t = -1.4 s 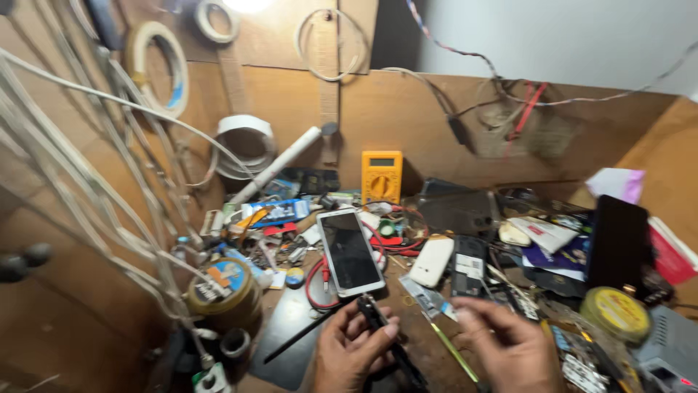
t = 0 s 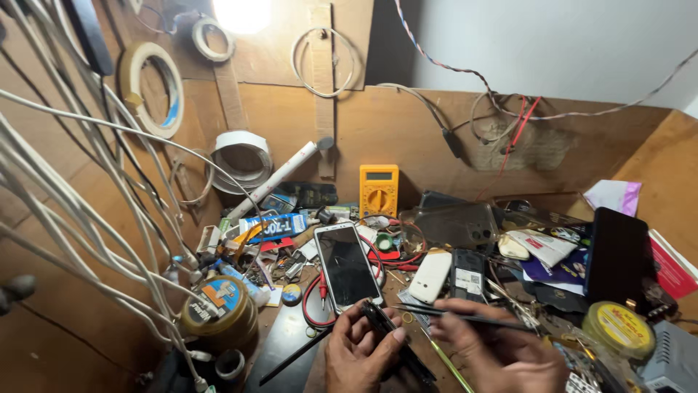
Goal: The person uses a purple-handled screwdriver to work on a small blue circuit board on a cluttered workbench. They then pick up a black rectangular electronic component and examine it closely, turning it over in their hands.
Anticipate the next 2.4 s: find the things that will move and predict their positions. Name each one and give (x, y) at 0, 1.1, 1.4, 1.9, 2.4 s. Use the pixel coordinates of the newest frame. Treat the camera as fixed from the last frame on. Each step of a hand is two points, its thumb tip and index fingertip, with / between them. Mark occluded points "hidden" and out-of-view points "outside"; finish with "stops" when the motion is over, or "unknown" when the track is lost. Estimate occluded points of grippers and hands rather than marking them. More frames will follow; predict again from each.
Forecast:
black rectangular electronic device: (395, 341) (387, 327) (390, 340) stops
black tweezers: (467, 317) (403, 333) (406, 346) (417, 355) (417, 360)
right hand: (455, 322)/(452, 310) (391, 335)/(397, 317) (395, 345)/(401, 329) stops

